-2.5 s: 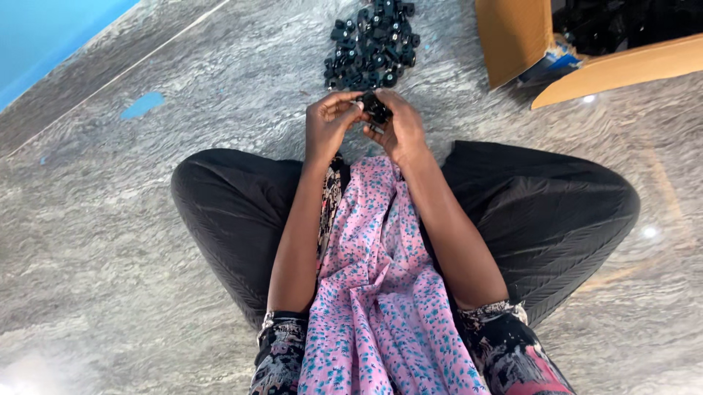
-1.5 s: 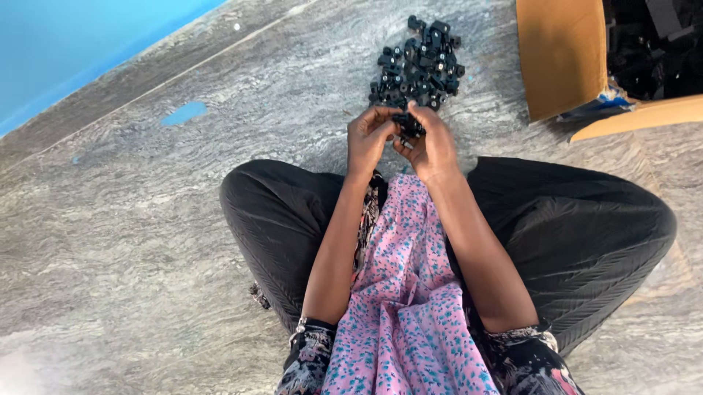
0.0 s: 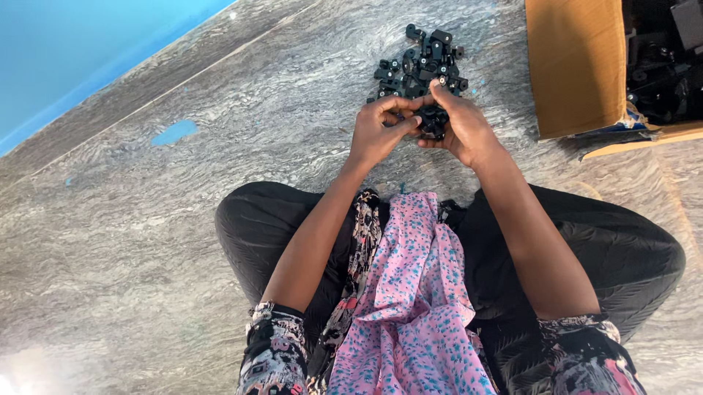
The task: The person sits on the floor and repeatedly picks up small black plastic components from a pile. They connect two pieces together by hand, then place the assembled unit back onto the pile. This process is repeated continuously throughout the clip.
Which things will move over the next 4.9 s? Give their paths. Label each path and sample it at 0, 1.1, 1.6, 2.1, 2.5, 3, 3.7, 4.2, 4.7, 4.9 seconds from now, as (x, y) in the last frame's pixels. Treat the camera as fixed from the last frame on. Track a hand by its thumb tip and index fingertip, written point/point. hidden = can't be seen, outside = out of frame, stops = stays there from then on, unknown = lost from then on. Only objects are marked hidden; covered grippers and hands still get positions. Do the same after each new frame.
black plastic caster assembly: (432, 121) (436, 111) (622, 39) hidden hidden hidden hidden hidden hidden hidden
small black plastic caster: hidden hidden hidden hidden hidden (430, 113) (415, 120) (400, 111) (399, 103) (398, 104)
small black plastic caster: hidden hidden hidden hidden hidden hidden hidden (416, 131) (427, 118) (431, 113)
left hand: (419, 119)/(418, 106) (414, 114)/(410, 112) (408, 117)/(405, 114) (409, 120)/(405, 117) (410, 123)/(397, 110) (407, 127)/(399, 119) (420, 132)/(414, 115) (407, 121)/(405, 107) (396, 113)/(404, 96) (395, 109)/(402, 95)
right hand: (437, 82)/(417, 105) (419, 118)/(415, 107) (610, 31)/(615, 21) (505, 76)/(515, 55) (424, 142)/(417, 114) (436, 128)/(437, 117) (422, 112)/(421, 101) (420, 141)/(421, 125) (430, 126)/(421, 116) (434, 121)/(426, 107)

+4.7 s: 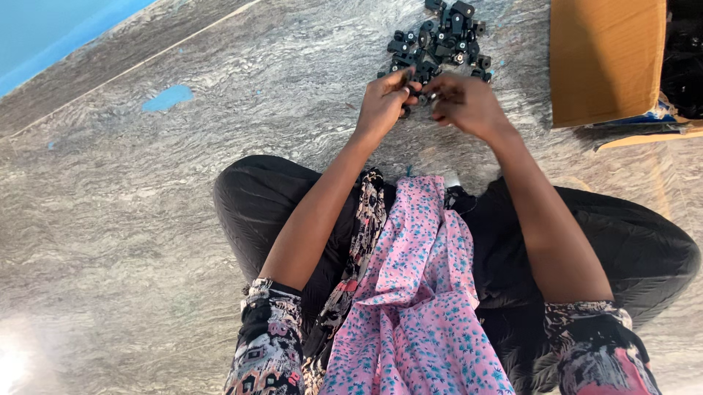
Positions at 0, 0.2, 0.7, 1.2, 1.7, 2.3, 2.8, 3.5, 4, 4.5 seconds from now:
small black plastic caster: (408, 81) (406, 81) (415, 88) (418, 90) (417, 84) (417, 84) (414, 81) hidden hidden hidden
small black plastic caster: (436, 98) (441, 92) (438, 87) (436, 90) (436, 86) (438, 88) (439, 81) hidden hidden hidden
small black plastic caster: hidden hidden hidden hidden hidden hidden hidden (478, 80) (478, 80) (457, 109)
left hand: (403, 92)/(413, 73) (403, 87)/(410, 72) (408, 93)/(417, 75) (415, 97)/(420, 79) (417, 89)/(419, 77) (419, 89)/(430, 68) (420, 89)/(423, 65) (423, 99)/(420, 92) stops
right hand: (439, 106)/(430, 96) (443, 101)/(435, 86) (432, 99)/(440, 78) (429, 103)/(434, 84) (429, 97)/(433, 79) (433, 96)/(429, 79) (432, 90)/(428, 73) outside (485, 100)/(470, 66) (464, 111)/(460, 91)

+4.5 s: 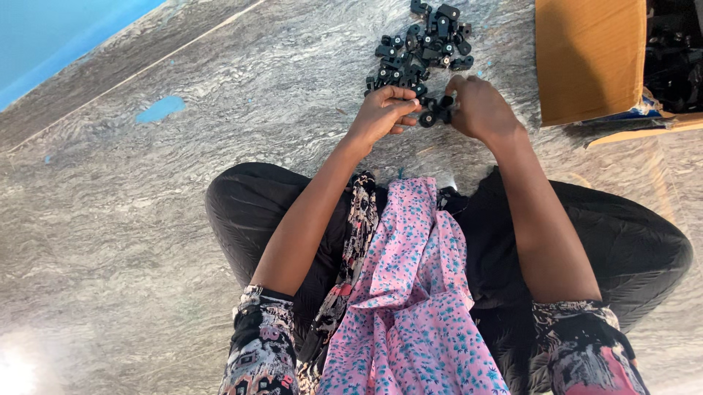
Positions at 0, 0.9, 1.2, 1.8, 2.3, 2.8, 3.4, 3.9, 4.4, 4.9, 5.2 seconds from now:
small black plastic caster: (449, 110) (415, 93) (400, 95) (401, 98) (401, 99) (404, 99) (411, 98) (406, 104) hidden hidden hidden
small black plastic caster: hidden hidden (435, 98) (437, 107) (433, 108) (425, 94) (432, 91) (427, 102) (560, 19) hidden hidden
left hand: (415, 101)/(413, 98) (410, 97)/(409, 89) (407, 98)/(405, 88) (409, 100)/(409, 93) (408, 100)/(408, 93) (409, 100)/(409, 93) (410, 101)/(407, 93) (410, 106)/(404, 97) (395, 76)/(400, 89) (398, 82)/(403, 94) (395, 75)/(402, 90)
right hand: (456, 111)/(451, 92) (428, 87)/(418, 81) (441, 107)/(435, 85) (439, 118)/(441, 98) (440, 117)/(429, 101) (431, 101)/(428, 83) (430, 101)/(423, 87) (417, 115)/(416, 98) (564, 34)/(556, 16) (560, 23)/(552, 24) (466, 98)/(462, 52)

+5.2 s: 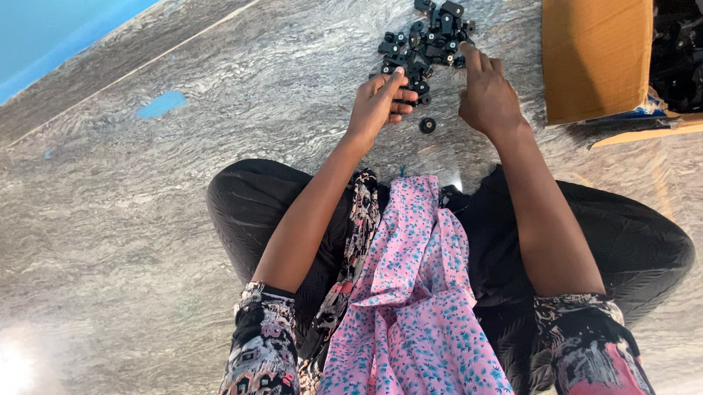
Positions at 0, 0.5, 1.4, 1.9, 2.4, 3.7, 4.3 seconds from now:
small black plastic caster: (461, 61) (456, 98) (421, 98) hidden hidden hidden hidden
left hand: (399, 71)/(407, 85) (402, 73)/(406, 86) (407, 91)/(414, 90) (409, 90)/(411, 91) (404, 89)/(403, 87) (403, 88)/(401, 87) (405, 96)/(402, 91)
right hand: (472, 94)/(469, 47) (459, 107)/(458, 87) (420, 116)/(423, 93) (658, 5)/outside (436, 93)/(434, 71) (445, 107)/(439, 92) (432, 119)/(435, 103)

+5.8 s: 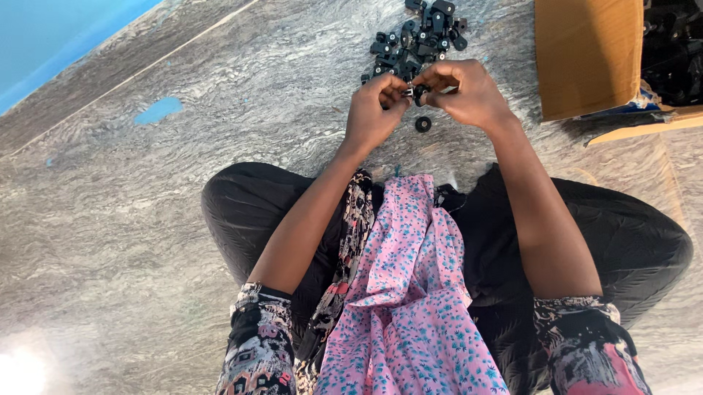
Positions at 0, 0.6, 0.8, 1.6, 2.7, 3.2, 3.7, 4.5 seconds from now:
small black plastic caster: (418, 94) (428, 83) (428, 83) (419, 98) hidden hidden hidden hidden
left hand: (408, 103)/(404, 91) (410, 107)/(400, 101) (411, 107)/(401, 102) (419, 107)/(407, 90) (397, 133)/(394, 89) (381, 121)/(379, 88) (385, 127)/(385, 100) (385, 135)/(388, 108)
right hand: (422, 102)/(419, 86) (443, 80)/(425, 66) (443, 82)/(425, 72) (414, 95)/(410, 89) (438, 107)/(441, 82) (440, 123)/(436, 106) (424, 134)/(432, 115) outside

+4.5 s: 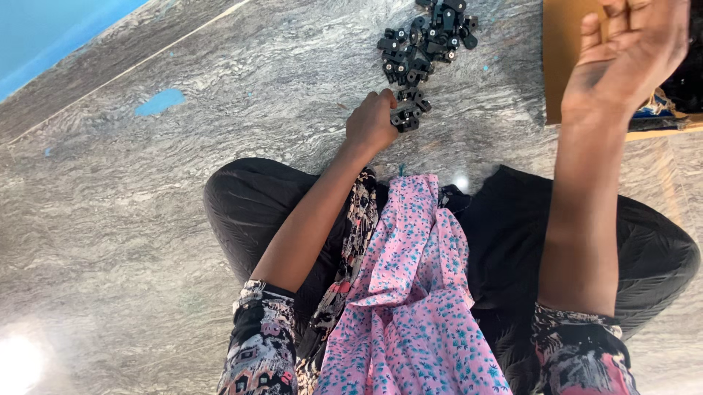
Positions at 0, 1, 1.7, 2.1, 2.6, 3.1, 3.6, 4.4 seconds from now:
small black plastic caster: (422, 104) (435, 90) (432, 92) (433, 91) (434, 94) (435, 97) (436, 95) (440, 88)
small black plastic caster: hidden (398, 103) (409, 98) (407, 95) (407, 91) stops
left hand: (388, 133)/(392, 106) (396, 113)/(398, 93) (413, 106)/(409, 92) (408, 103)/(409, 87) (405, 100)/(407, 82) (407, 96)/(406, 81) (408, 91)/(405, 82) (408, 99)/(411, 78)
right hand: outside (430, 103)/(423, 82) (423, 107)/(419, 93) (424, 104)/(424, 91) (422, 109)/(428, 92) (416, 116)/(426, 97) (419, 112)/(428, 95) (425, 99)/(429, 86)

